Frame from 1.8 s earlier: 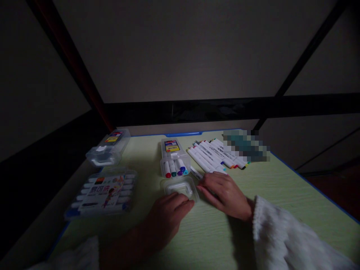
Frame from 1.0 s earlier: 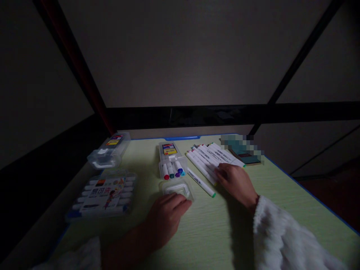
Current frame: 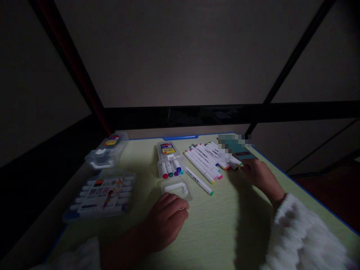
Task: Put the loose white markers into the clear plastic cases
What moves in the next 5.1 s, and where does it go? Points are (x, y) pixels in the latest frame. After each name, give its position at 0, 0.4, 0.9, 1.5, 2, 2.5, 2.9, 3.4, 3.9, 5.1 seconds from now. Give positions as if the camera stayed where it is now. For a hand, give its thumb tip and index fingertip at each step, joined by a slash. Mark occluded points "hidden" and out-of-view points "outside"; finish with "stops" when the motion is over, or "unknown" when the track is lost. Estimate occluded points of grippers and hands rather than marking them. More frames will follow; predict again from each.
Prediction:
white marker with yellow ends: (198, 166) (198, 166) (198, 166) (198, 166) (198, 166) (198, 166) (197, 165) (197, 165) (201, 158) (184, 177)
left hand: (184, 212)/(187, 221) (183, 215)/(189, 222) (183, 215)/(190, 222) (185, 215)/(190, 223) (186, 215)/(190, 224) (187, 217)/(190, 224) (186, 216)/(190, 224) (185, 217)/(191, 225) (185, 217)/(191, 224) (181, 204)/(188, 182)
right hand: (243, 168)/(244, 174) (232, 167)/(237, 169) (224, 167)/(227, 169) (208, 177)/(213, 179) (204, 181)/(212, 183) (203, 181)/(211, 183) (205, 179)/(210, 184) (205, 177)/(211, 184) (207, 172)/(213, 180) (199, 190)/(202, 193)

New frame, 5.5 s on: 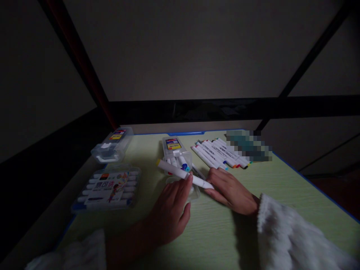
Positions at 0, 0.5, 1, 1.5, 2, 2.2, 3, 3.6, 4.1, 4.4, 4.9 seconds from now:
white marker with yellow ends: (188, 175) (188, 176) (186, 177) (187, 179) (187, 178) (187, 177) (190, 176) (191, 178) (191, 180) (193, 182) (203, 191)
left hand: (187, 201)/(192, 176) (187, 201)/(191, 174) (187, 202)/(192, 174) (186, 201)/(187, 173) (185, 200)/(187, 171) (185, 200)/(186, 171) (185, 201)/(187, 172) (186, 202)/(190, 173) (187, 204)/(193, 177) (188, 207)/(196, 181) (189, 211)/(206, 194)
right hand: (205, 189)/(207, 190) (204, 188)/(205, 189) (206, 184)/(199, 180) (208, 184)/(200, 181) (209, 184)/(202, 180) (210, 184)/(201, 178) (204, 181)/(202, 175) (202, 183)/(201, 179) (203, 184)/(203, 179) (207, 184)/(206, 178) (217, 172)/(210, 171)

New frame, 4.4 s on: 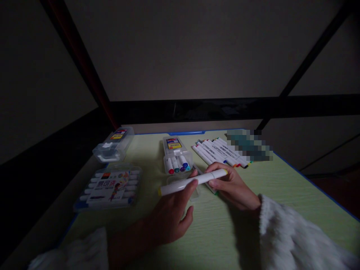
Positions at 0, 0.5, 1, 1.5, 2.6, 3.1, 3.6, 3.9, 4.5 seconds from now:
white marker with yellow ends: (194, 181) (203, 190) (206, 200) (208, 207) (198, 190) (181, 174) (178, 175) (177, 180) (187, 178)
left hand: (189, 205)/(197, 180) (190, 209)/(207, 193) (192, 214)/(207, 203) (201, 222)/(216, 216) (192, 210)/(213, 195) (186, 200)/(194, 175) (190, 201)/(195, 175) (188, 201)/(194, 175) (187, 201)/(192, 173)
right hand: (208, 183)/(207, 177) (218, 171)/(211, 170) (213, 174)/(207, 176) (209, 179)/(201, 179) (205, 181)/(194, 175) (206, 176)/(200, 179) (203, 180)/(196, 184) (202, 181)/(195, 178) (207, 179)/(205, 173)

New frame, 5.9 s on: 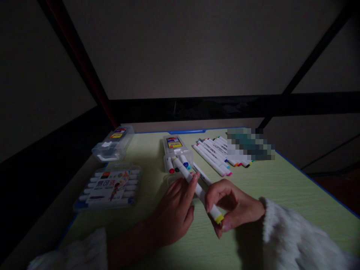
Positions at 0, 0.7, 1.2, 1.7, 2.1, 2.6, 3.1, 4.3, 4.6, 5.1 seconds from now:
white marker with yellow ends: (197, 188) (191, 173) (187, 170) (186, 168) (185, 167) (183, 164) (183, 162) (182, 159) (181, 159) (181, 157)
left hand: (190, 204)/(199, 176) (187, 202)/(193, 176) (186, 201)/(193, 177) (185, 198)/(188, 175) (186, 198)/(187, 170) (185, 197)/(186, 167) stops
right hand: (224, 236)/(207, 215) (206, 204)/(197, 187) (203, 187)/(188, 174) (199, 188)/(187, 173) (198, 190)/(187, 172) (197, 193)/(187, 171) (196, 194)/(188, 168) (196, 192)/(187, 171) stops

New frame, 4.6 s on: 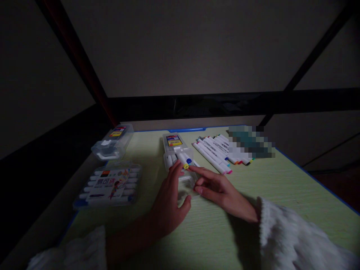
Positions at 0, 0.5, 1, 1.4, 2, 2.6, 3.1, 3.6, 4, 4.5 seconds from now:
left hand: (186, 195)/(183, 165) (185, 195)/(184, 163) (186, 195)/(181, 161) (186, 194)/(183, 162) (186, 195)/(183, 163) (185, 194)/(184, 164) (185, 195)/(189, 172) (186, 196)/(194, 186) (190, 205)/(199, 210) (191, 206)/(199, 212)
right hand: (195, 190)/(187, 168) (195, 191)/(187, 169) (195, 191)/(186, 171) (195, 191)/(186, 173) (195, 192)/(185, 175) (195, 192)/(186, 177) (199, 183)/(198, 188) (224, 158)/(226, 165) (234, 157)/(235, 158) (233, 161)/(235, 160)

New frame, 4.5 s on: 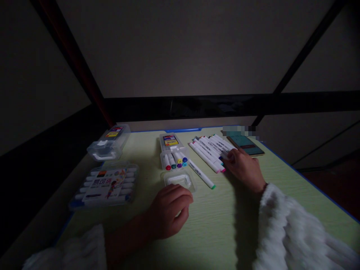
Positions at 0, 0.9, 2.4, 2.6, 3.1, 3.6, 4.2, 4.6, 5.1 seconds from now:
white marker with orange ends: (219, 148) (218, 148) (206, 137) (199, 146) (191, 154) (185, 165) (184, 171) stops
left hand: (187, 202)/(195, 207) (187, 204)/(194, 210) (186, 203)/(194, 206) (184, 200)/(196, 196) (182, 196)/(192, 174) (182, 196)/(192, 172) stops
right hand: (227, 160)/(229, 159) (221, 160)/(226, 161) (217, 155)/(219, 160) (214, 161)/(217, 166) (209, 170)/(213, 173) (207, 175)/(207, 176) (207, 175)/(206, 174) (207, 176)/(207, 173) (208, 174)/(210, 173)

